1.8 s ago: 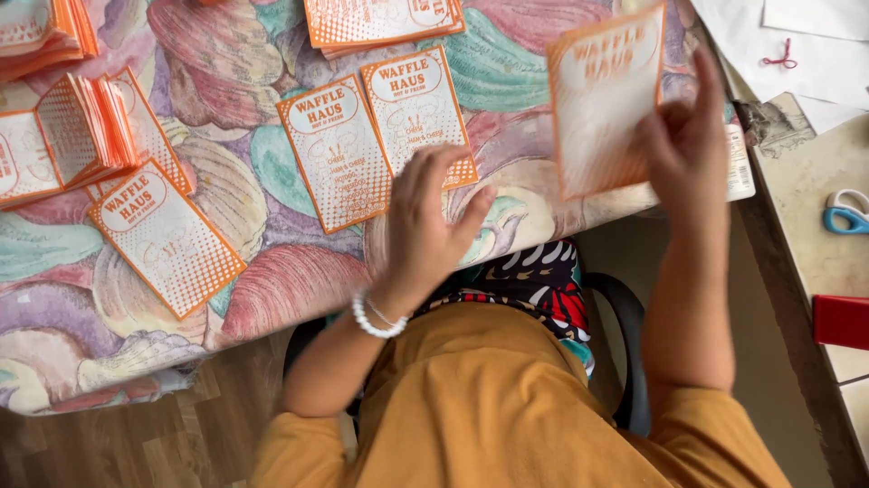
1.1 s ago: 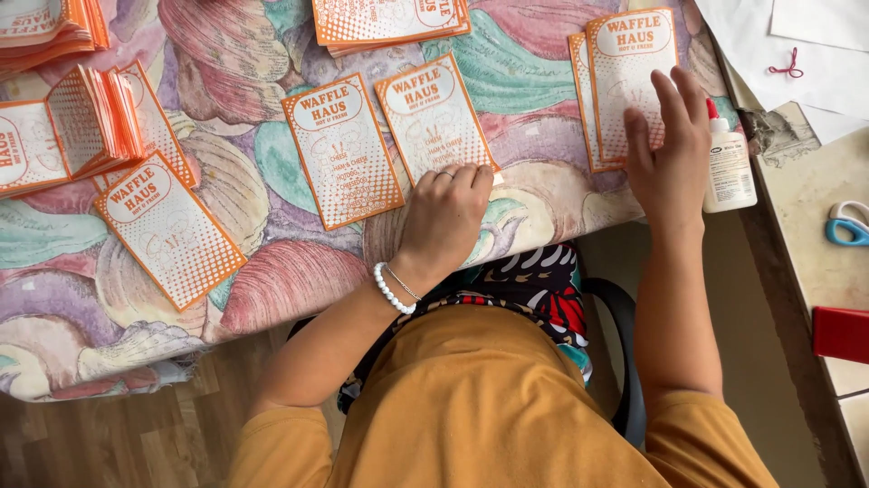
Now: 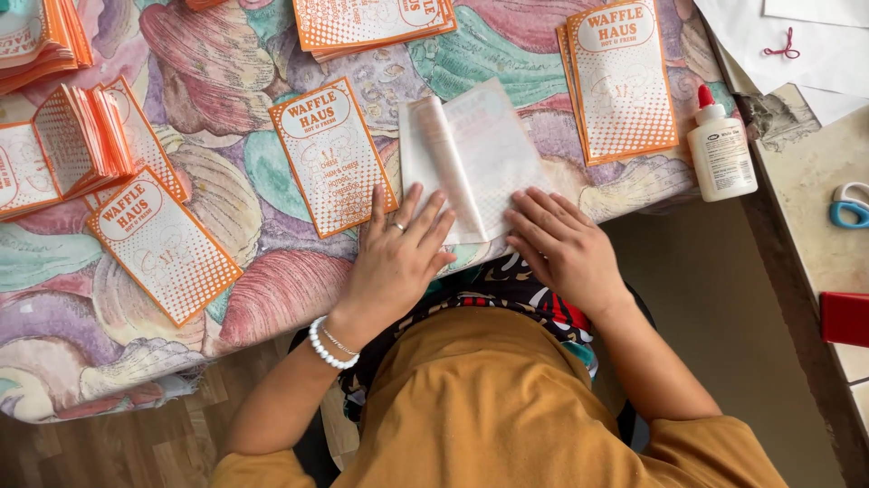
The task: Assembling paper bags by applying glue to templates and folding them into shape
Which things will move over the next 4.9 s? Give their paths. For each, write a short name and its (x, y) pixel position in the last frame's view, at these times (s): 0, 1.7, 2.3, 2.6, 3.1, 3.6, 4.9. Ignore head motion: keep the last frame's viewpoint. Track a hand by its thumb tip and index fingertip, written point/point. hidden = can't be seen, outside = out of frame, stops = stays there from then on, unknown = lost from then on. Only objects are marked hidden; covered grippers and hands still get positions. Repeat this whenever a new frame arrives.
white glue bottle with red cap: (721, 153) hidden (462, 224) (444, 233) (472, 226) (492, 222) (557, 215)
left hand: (463, 257)/(454, 216) (446, 233)/(471, 194) (442, 234)/(472, 190) stops

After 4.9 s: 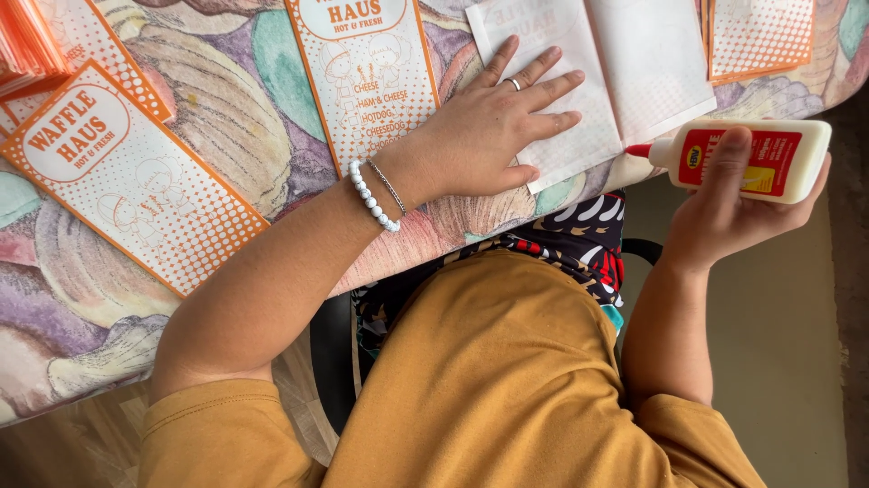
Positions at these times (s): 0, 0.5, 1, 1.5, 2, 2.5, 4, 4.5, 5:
Waffle Haus paper bag template: (593, 68) (596, 67) (583, 57) (558, 85) (567, 76) (553, 81) (550, 74) stops
white glue bottle with red cap: (741, 159) (814, 178) outside (842, 164) (719, 196) (681, 145) (693, 177) (729, 154) (753, 151)
Waffle Haus paper bag template: (365, 75) (365, 75) (365, 75) (365, 75) (411, 169) (397, 148) (392, 154) stops
left hand: (530, 173)/(579, 118) (542, 175)/(578, 117) (549, 149)/(583, 97) (547, 183)/(576, 144) (517, 172)/(556, 127) (473, 203)/(506, 187) (506, 260)/(520, 194) stops
right hand: (738, 133)/(804, 142) (835, 162)/outside outside (854, 150)/(837, 148) (702, 178)/(728, 166) (677, 125)/(680, 132) (670, 155)/(743, 155) (706, 138)/(784, 138) (731, 137)/(824, 149)

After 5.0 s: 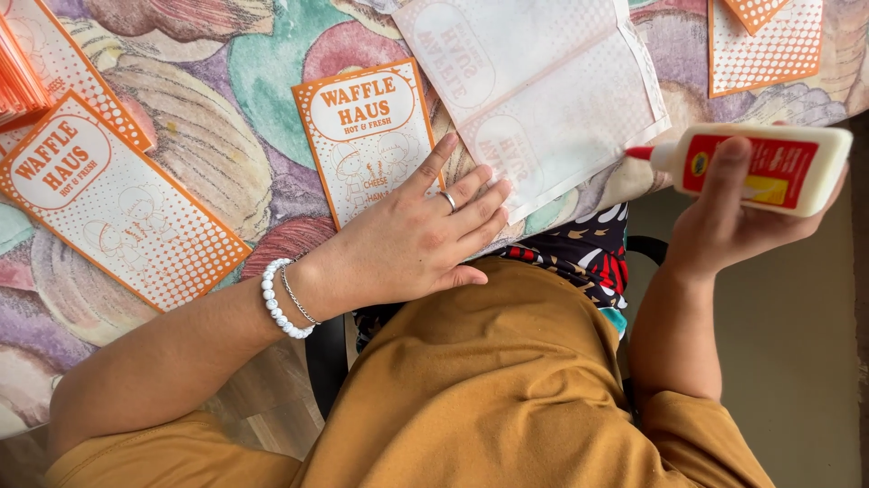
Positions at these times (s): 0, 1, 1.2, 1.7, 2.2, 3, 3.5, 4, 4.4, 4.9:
Waffle Haus paper bag template: (532, 84) (547, 80) (565, 78) (551, 72) (552, 78) (693, 193) (720, 197) (800, 313) (810, 324) (822, 342)
white glue bottle with red cap: (754, 168) (779, 146) (828, 152) (850, 120) outside stops
left hand: (487, 281)/(504, 211) (498, 277)/(511, 215) (514, 266)/(531, 207) (489, 76)/outside (489, 46)/outside (668, 149)/(657, 48) (642, 182)/(659, 106) (722, 254)/(715, 208) (732, 258)/(727, 233) (735, 267)/(726, 254)
right hand: (733, 150)/(832, 168) (779, 121)/(866, 127) (859, 136)/outside outside outside (672, 217)/(727, 173) (733, 220)/(865, 187) (756, 237)/outside (808, 236)/outside (838, 239)/outside

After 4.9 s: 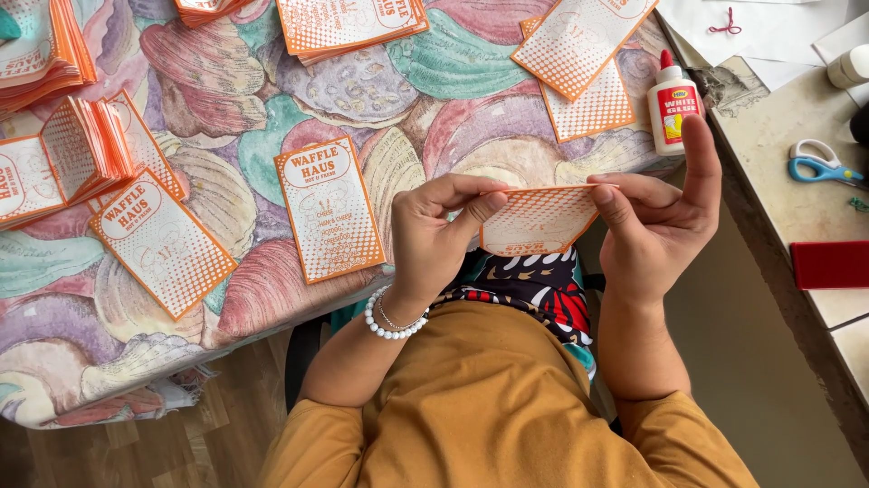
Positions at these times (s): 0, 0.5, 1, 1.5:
Waffle Haus paper bag template: (538, 220) (488, 214) (434, 211) (458, 214)
left hand: (504, 195)/(501, 191) (474, 197)/(475, 194) (417, 191)/(420, 185) (442, 186)/(443, 181)
right hand: (598, 187)/(694, 129) (526, 197)/(539, 159) (515, 191)/(548, 122) (503, 214)/(518, 117)

